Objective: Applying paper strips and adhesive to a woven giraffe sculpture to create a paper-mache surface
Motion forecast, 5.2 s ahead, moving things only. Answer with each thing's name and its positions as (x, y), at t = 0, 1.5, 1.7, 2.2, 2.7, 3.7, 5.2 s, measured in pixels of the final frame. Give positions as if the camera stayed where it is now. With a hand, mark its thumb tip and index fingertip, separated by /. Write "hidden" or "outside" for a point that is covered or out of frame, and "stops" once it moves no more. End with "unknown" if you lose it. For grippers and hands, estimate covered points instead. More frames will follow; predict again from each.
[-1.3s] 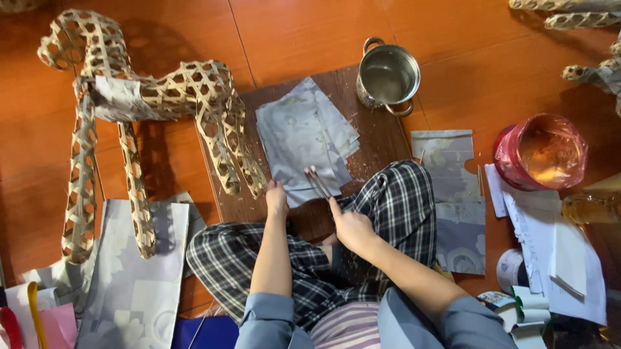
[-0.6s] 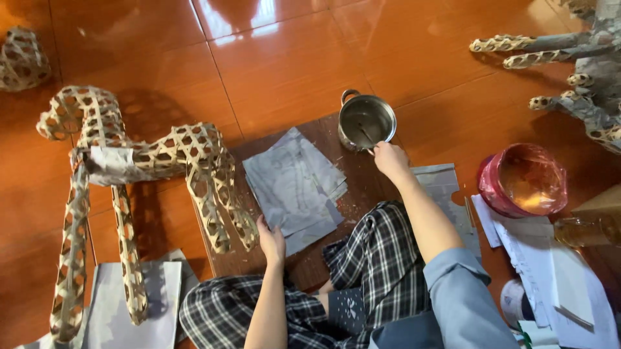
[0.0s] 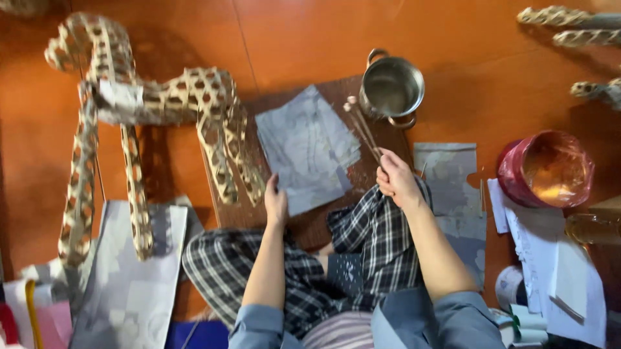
pair of glue applicator sticks: (367, 134) (318, 133) (329, 167) (320, 155) (308, 182) (393, 102) hidden
grey patterned paper sheet: (301, 155) (303, 158) (306, 158) (305, 155) (301, 152) (308, 152) (327, 89)
left hand: (283, 193)/(276, 173) (278, 196)/(279, 188) (288, 187)/(280, 186) (287, 189)/(282, 185) (283, 183)/(284, 184) (291, 183)/(297, 190) (295, 202)/(296, 193)
right hand: (383, 156)/(375, 148) (336, 159)/(328, 143) (347, 195)/(340, 182) (342, 188)/(330, 170) (336, 221)/(327, 197) (395, 114)/(398, 107) (372, 113)/(374, 104)

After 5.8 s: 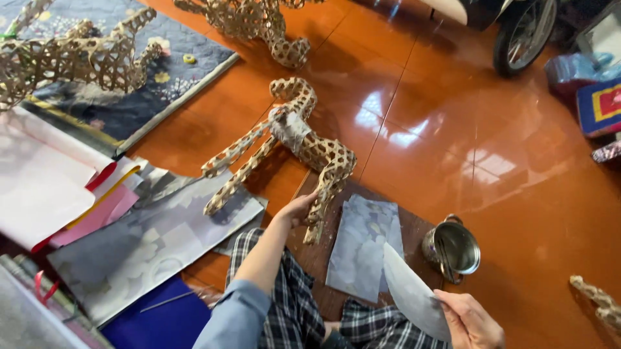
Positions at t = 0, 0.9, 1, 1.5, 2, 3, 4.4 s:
woven bamboo giraffe frame: (307, 143) (306, 166) (307, 166) (308, 168) (308, 168) (309, 170) (308, 173)
grey patterned paper sheet: (415, 294) (326, 240) (331, 237) (332, 233) (333, 226) (339, 223) (336, 232)
left hand: (320, 189)/(320, 200) (291, 193)/(316, 212) (293, 195)/(312, 210) (314, 210)/(311, 214) (317, 208)/(315, 211) (330, 211)/(327, 199) (342, 219)/(341, 220)
right hand: (442, 303)/(434, 295) (350, 185)/(345, 170) (350, 180)/(348, 165) (351, 174)/(355, 158) (329, 194)/(348, 186) (330, 202)/(362, 200) (356, 249)/(359, 248)

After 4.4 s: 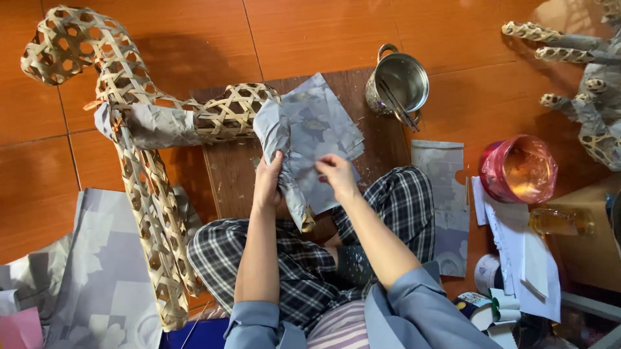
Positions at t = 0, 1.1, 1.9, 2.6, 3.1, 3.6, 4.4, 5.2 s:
woven bamboo giraffe frame: (198, 124) (193, 124) (195, 122) (113, 70) (111, 79) stops
grey patterned paper sheet: (281, 155) (277, 152) (269, 134) (190, 93) stops
left hand: (280, 150)/(278, 147) (256, 149)/(282, 149) (251, 148)/(269, 143) (120, 115)/(93, 105) (190, 221)/(162, 213) (355, 289)/(357, 270) (251, 210)/(247, 209) (320, 237)/(313, 237)
right hand: (314, 164)/(316, 160) (282, 183)/(285, 155) (259, 208)/(271, 167) (355, 190)/(345, 192) (344, 191)/(335, 191) (341, 193)/(333, 192) (334, 202)/(327, 199) (340, 236)/(336, 232)

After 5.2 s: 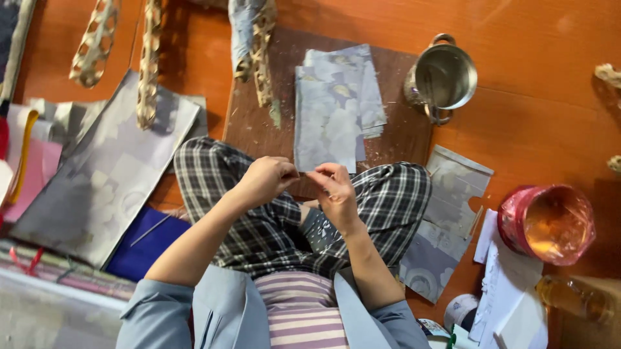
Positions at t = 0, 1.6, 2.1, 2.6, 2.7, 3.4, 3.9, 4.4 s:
pair of glue applicator sticks: (429, 97) (429, 97) (429, 97) (429, 97) (429, 97) (429, 97) (433, 98) (452, 102)
grey patterned paper sheet: (327, 118) (327, 118) (327, 118) (327, 118) (327, 118) (342, 113) (333, 108) (334, 105)
right hand: (312, 183)/(308, 175) (543, 238)/(558, 235) (557, 241)/(566, 241) (540, 198)/(556, 199) (482, 161)/(479, 167) (324, 125)/(324, 116) (437, 104)/(447, 101) (449, 110)/(457, 105)

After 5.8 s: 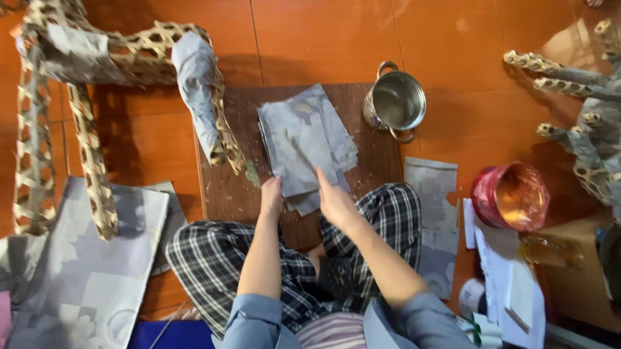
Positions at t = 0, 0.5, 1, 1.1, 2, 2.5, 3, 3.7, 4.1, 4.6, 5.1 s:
woven bamboo giraffe frame: (111, 58) (111, 58) (111, 58) (111, 58) (111, 58) (111, 58) (111, 58) (111, 58) (111, 58) (147, 49) (243, 58)
pair of glue applicator sticks: (303, 155) (321, 201) (313, 135) (304, 134) (309, 165) (326, 158) (315, 146) (407, 133) stops
grey patterned paper sheet: (298, 145) (298, 143) (299, 146) (296, 146) (293, 146) (293, 146) (289, 143) (309, 144) (307, 135) (336, 141) (417, 206)
left hand: (282, 177)/(286, 179) (279, 177)/(283, 177) (281, 180)/(285, 182) (278, 179)/(282, 181) (278, 174)/(283, 173) (279, 178)/(282, 176) (276, 178)/(280, 177) (307, 188)/(305, 189) (174, 199)/(161, 186) (64, 153)/(75, 149) (321, 166)/(303, 148)
right hand: (322, 197)/(317, 170) (339, 238)/(336, 212) (322, 178)/(323, 154) (323, 170)/(319, 150) (328, 199)/(318, 176) (334, 193)/(335, 175) (332, 165)/(329, 162) (369, 164)/(363, 153) (340, 175)/(334, 169) (397, 153)/(392, 146) (481, 207)/(463, 205)

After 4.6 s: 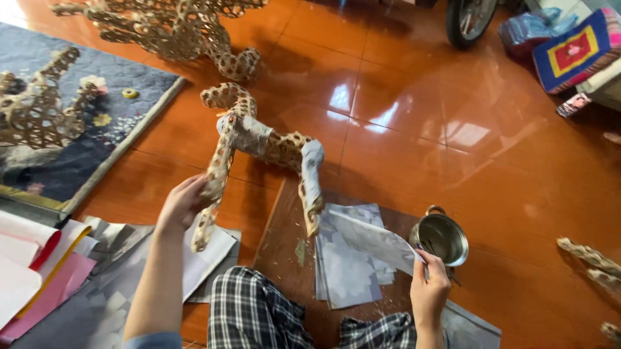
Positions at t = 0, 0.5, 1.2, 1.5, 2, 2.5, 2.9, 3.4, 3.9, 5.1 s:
woven bamboo giraffe frame: (270, 144) (326, 167) (308, 186) (308, 186) (320, 187) (322, 190) (317, 184) stops
grey patterned paper sheet: (374, 240) (430, 308) (297, 229) (298, 223) (299, 211) (297, 232) (284, 214) (290, 215) (291, 215) (282, 214)
left hand: (206, 177)/(211, 178) (356, 247)/(347, 232) (253, 196)/(252, 186) (278, 199)/(277, 196) (281, 206)/(279, 190) (278, 202)/(272, 186) (281, 199)/(267, 190) (282, 198)/(267, 189) (280, 199)/(264, 190) (284, 227)/(264, 219)
right hand: (419, 258)/(416, 252) (471, 300)/(457, 296) (275, 191)/(283, 193) (270, 187)/(278, 186) (276, 224)/(282, 201) (279, 225)/(282, 214) (277, 213)/(280, 209) (329, 212)/(322, 231) (310, 210)/(299, 213) (294, 255)/(297, 244)

